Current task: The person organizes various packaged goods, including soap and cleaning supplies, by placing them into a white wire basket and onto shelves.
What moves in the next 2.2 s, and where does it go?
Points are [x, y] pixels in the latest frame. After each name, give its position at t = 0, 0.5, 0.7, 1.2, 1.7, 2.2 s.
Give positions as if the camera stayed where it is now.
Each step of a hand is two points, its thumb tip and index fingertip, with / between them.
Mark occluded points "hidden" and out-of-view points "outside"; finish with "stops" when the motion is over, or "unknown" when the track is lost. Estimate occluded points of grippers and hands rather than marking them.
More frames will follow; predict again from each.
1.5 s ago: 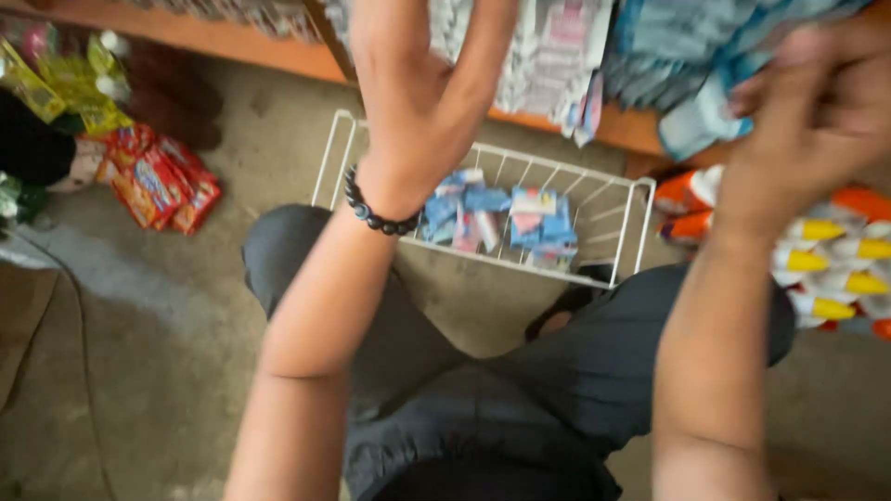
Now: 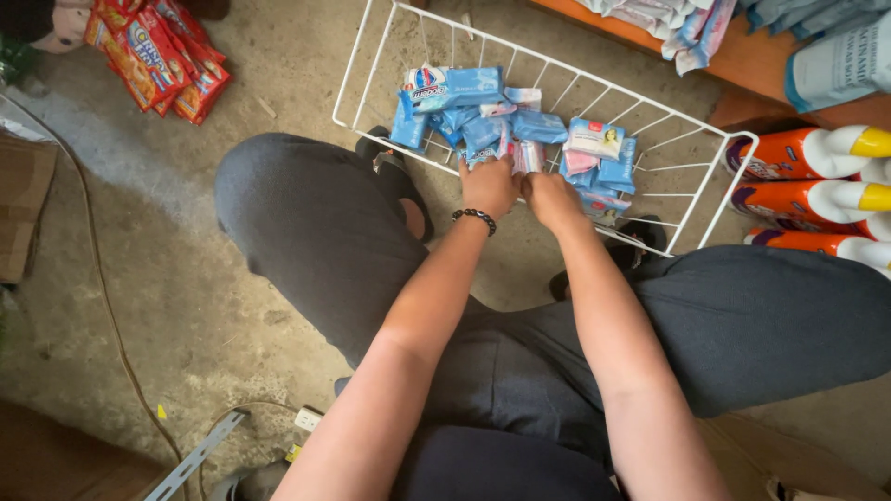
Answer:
long blue soap bar packet: [469, 86] [469, 86] [469, 86] [466, 93] [488, 116] [552, 125]
left hand: [517, 176]/[508, 169] [474, 114]/[462, 107] [440, 100]/[421, 93] [452, 104]/[431, 89] [483, 98]/[463, 100] [543, 103]/[528, 113]
right hand: [522, 183]/[526, 189] [518, 171]/[519, 167] [515, 132]/[514, 119] [490, 113]/[501, 88] [497, 115]/[496, 130] [568, 110]/[567, 118]

